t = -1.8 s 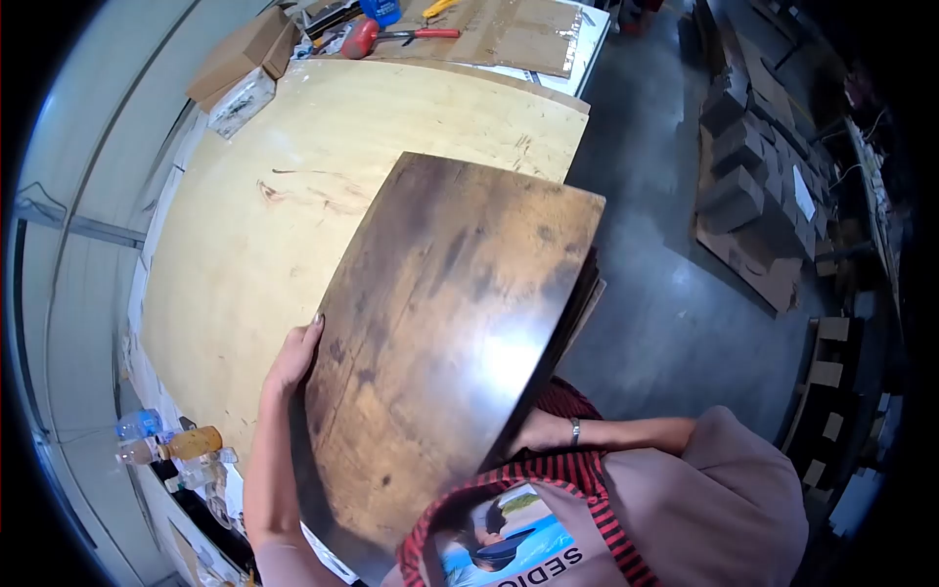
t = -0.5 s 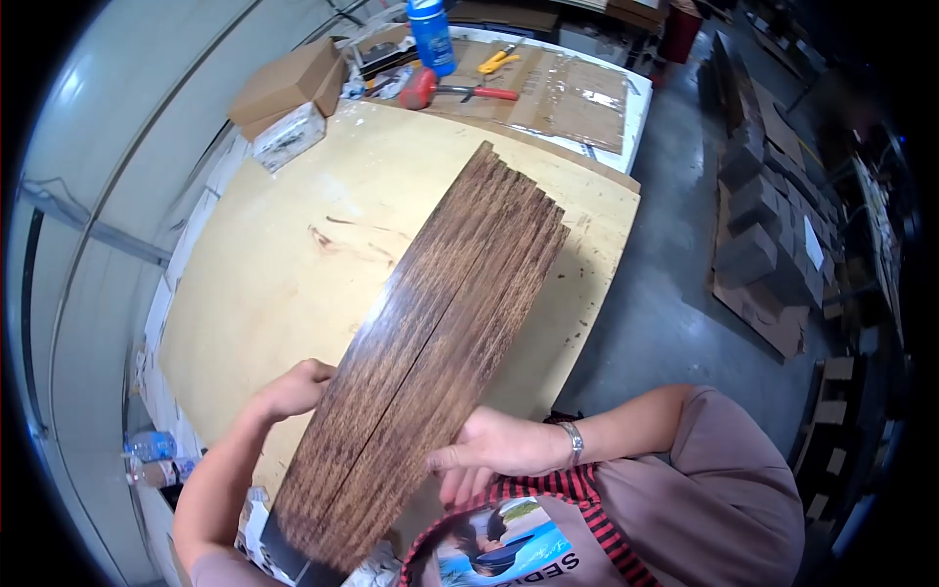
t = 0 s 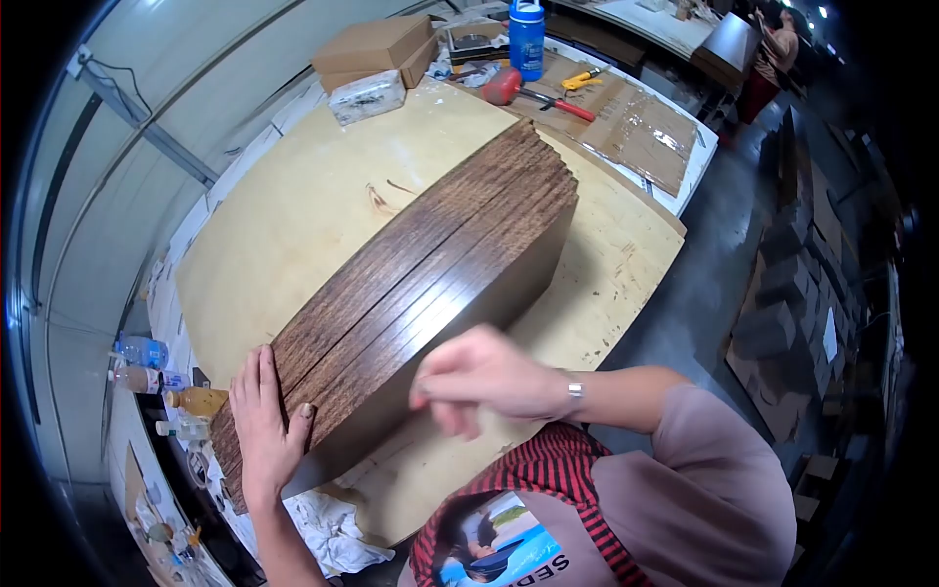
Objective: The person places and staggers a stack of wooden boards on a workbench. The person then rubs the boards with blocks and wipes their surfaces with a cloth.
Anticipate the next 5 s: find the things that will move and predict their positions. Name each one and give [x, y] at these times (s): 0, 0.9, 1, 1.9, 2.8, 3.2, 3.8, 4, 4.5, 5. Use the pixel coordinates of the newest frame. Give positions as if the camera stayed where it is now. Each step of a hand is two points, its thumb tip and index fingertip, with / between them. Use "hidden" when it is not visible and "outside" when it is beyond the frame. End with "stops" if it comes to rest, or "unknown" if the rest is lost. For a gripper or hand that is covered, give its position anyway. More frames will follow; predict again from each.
stack of dark wooden boards: [411, 301] [320, 384] [319, 386] [387, 327] [411, 347] [456, 385] [448, 382] [456, 384] [454, 389] [454, 409]
left hand: [300, 412]/[262, 351] [194, 511]/[208, 444] [195, 509]/[208, 440] [213, 481]/[228, 444] [295, 452]/[317, 447] [328, 467]/[351, 462] [308, 466]/[336, 460] [308, 466]/[332, 460] [328, 501]/[349, 491] [369, 534]/[356, 518]
right hand: [421, 384]/[425, 408] [575, 123]/[532, 120] [577, 120]/[529, 121] [576, 143]/[544, 158] [537, 197]/[535, 222] [540, 242]/[533, 267] [555, 236]/[550, 252] [550, 178]/[564, 197] [609, 250]/[593, 272] [632, 275]/[614, 269]

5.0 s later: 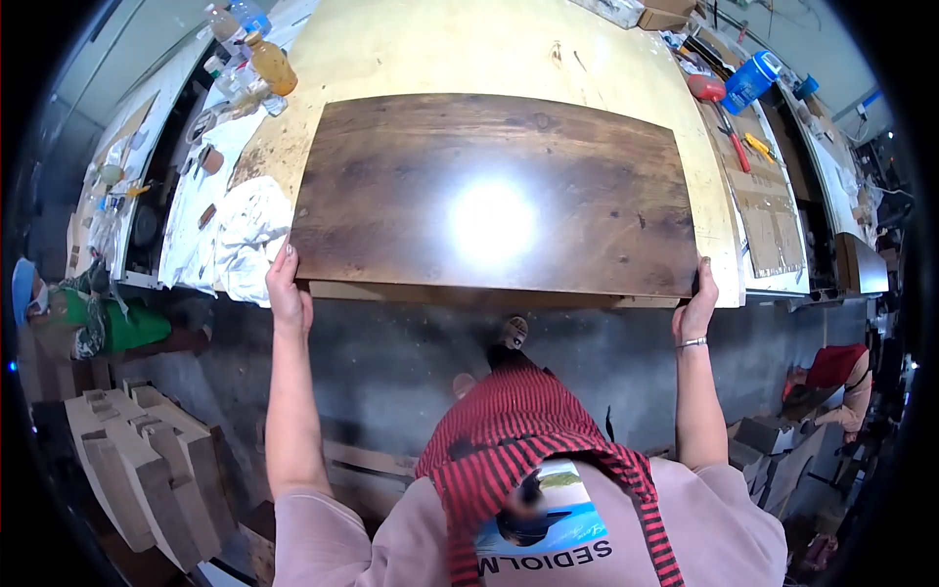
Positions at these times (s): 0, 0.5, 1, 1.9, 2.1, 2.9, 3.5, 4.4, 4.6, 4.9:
stack of dark wooden boards: [494, 198] [499, 189] [509, 193] [522, 197] [524, 195] [523, 201] [511, 186] [502, 182] stops
left hand: [292, 249]/[297, 229] [292, 227]/[299, 239] [291, 225]/[297, 238] [290, 236]/[294, 226] [297, 230]/[299, 232] [301, 244]/[301, 251] [302, 217]/[306, 217] [311, 197]/[310, 225] [306, 208]/[313, 232] [309, 213]/[317, 239]
right hand: [704, 262]/[692, 249] [700, 236]/[691, 251] [698, 241]/[691, 260] [691, 240]/[676, 263] [690, 233]/[675, 261] [685, 246]/[669, 273] [697, 218]/[680, 234] [690, 201]/[679, 224] [688, 213]/[674, 241] [686, 217]/[673, 244]

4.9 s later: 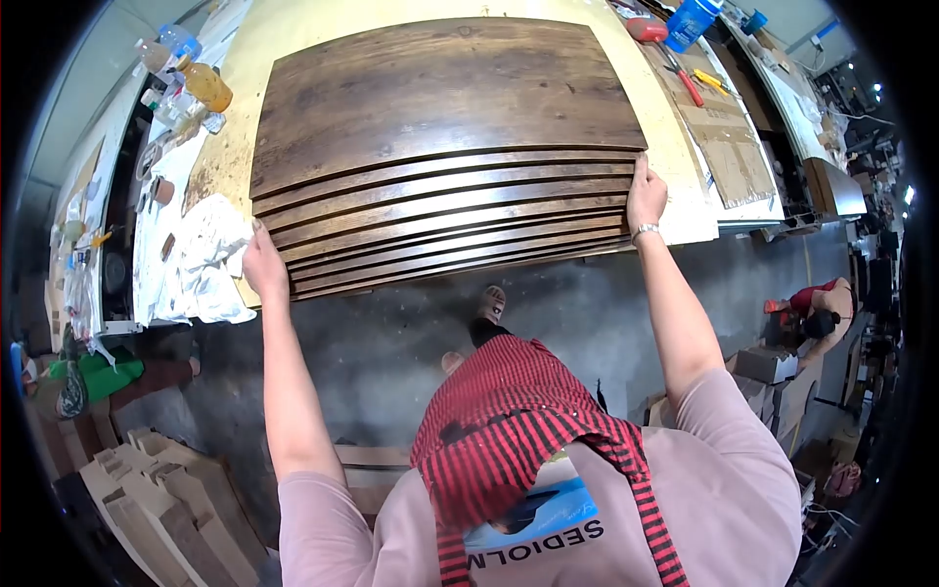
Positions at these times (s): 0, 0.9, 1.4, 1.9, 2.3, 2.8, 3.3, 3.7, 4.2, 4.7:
left hand: [258, 220]/[272, 245] [268, 246]/[277, 260] [268, 225]/[275, 243] [268, 206]/[264, 214] [270, 210]/[271, 228] [263, 193]/[255, 202] [262, 219]/[258, 209] [257, 226]/[261, 219] [196, 220]/[187, 202] unknown
right hand: [641, 154]/[632, 185] [638, 173]/[630, 190] [636, 157]/[629, 177] [632, 143]/[631, 158] [631, 142]/[636, 159] [630, 134]/[639, 150] [635, 143]/[634, 153] [631, 152]/[638, 148] [456, 122]/[460, 95] [455, 122]/[459, 97]

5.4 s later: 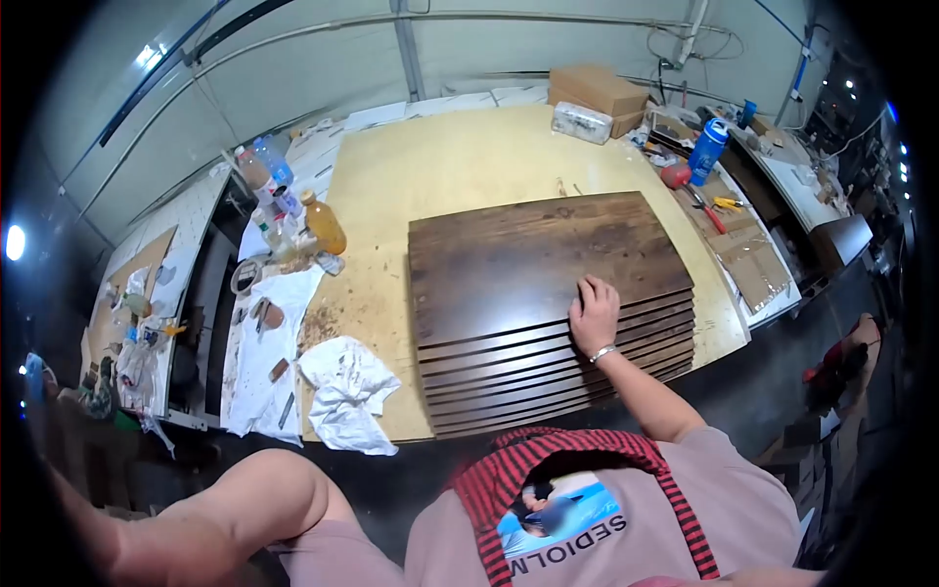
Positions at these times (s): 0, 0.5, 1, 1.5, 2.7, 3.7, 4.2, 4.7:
dark gray sanding sponge: hidden hidden hidden hidden hidden hidden [313, 215] [284, 217]

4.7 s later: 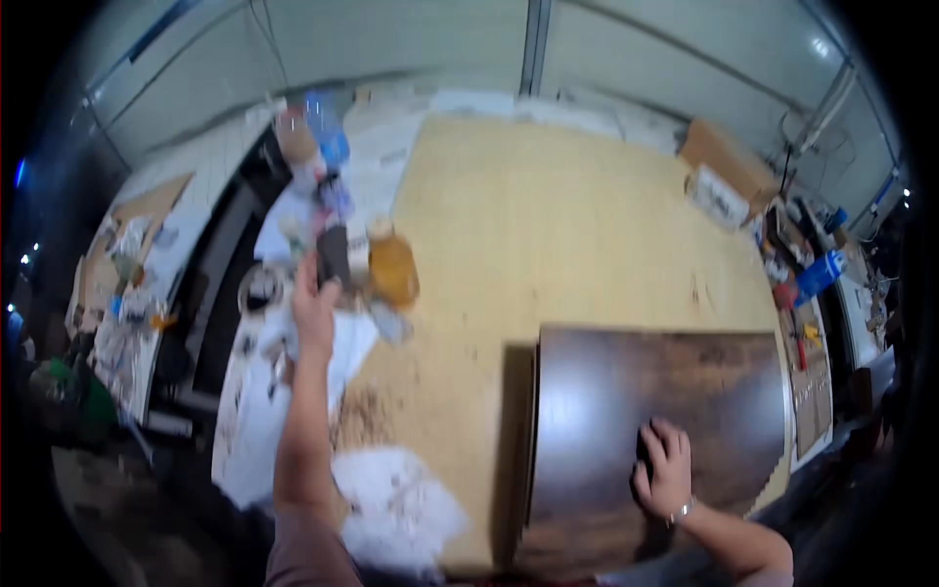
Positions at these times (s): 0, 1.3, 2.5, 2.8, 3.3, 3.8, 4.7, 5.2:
dark gray sanding sponge: [333, 254] [467, 584] [767, 486] [718, 537] [671, 571] outside [474, 444] [474, 444]
small brown sanding block: [300, 458] [300, 458] [300, 458] [300, 458] [300, 458] [300, 458] [294, 460] outside
crumpled white cloth: [396, 506] [396, 506] [396, 506] [396, 506] [396, 506] [396, 506] [396, 506] [388, 534]
left hand: [335, 281]/[322, 252] outside [776, 510]/[792, 489] [720, 559]/[735, 540] outside/[688, 575] outside [300, 470]/[286, 462] outside
right hand: [642, 467]/[647, 433] [639, 472]/[645, 445] [792, 473]/[793, 468] [769, 473]/[768, 475] [749, 509]/[753, 498] [750, 496]/[756, 477] [503, 586]/[484, 571] [404, 527]/[382, 513]

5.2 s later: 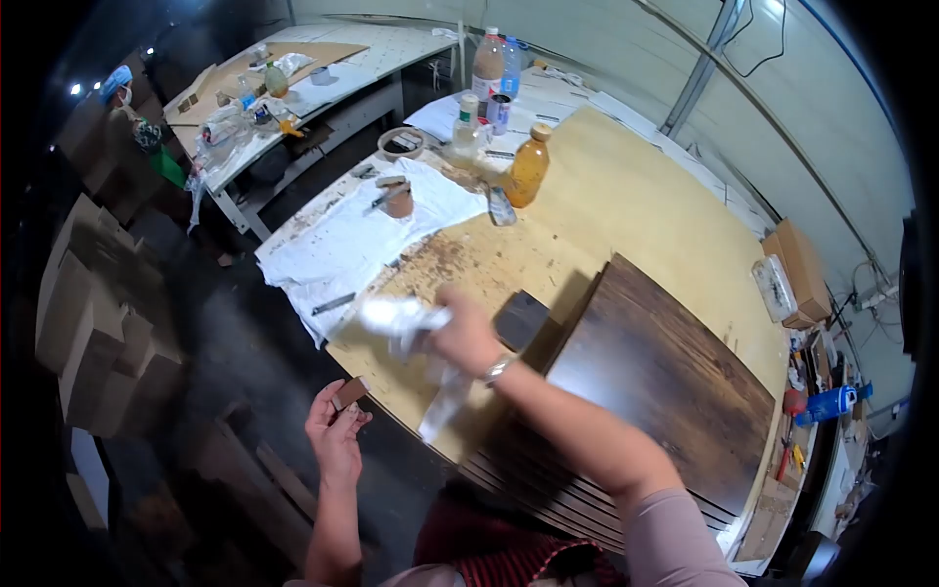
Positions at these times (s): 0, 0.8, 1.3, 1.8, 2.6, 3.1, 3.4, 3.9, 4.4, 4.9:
small brown sanding block: [348, 393] [601, 456] [567, 426] [500, 381] [743, 523] [740, 519] [744, 522] [742, 522] [730, 534] [604, 492]
crumpled white cloth: [415, 335] [713, 426] [711, 425] [712, 425] [726, 434] stops
left hand: [353, 404]/[345, 380] [589, 465]/[592, 462] [561, 434]/[562, 420] [496, 389]/[493, 368] [736, 530]/[746, 521] [733, 529]/[749, 515] [739, 531]/[750, 520] [736, 532]/[747, 520] [721, 546]/[735, 533] [595, 497]/[604, 485]
right hand: [441, 326]/[431, 305] [722, 438]/[731, 424] [722, 439]/[729, 425] [724, 437]/[730, 419] [727, 446]/[734, 430] stops

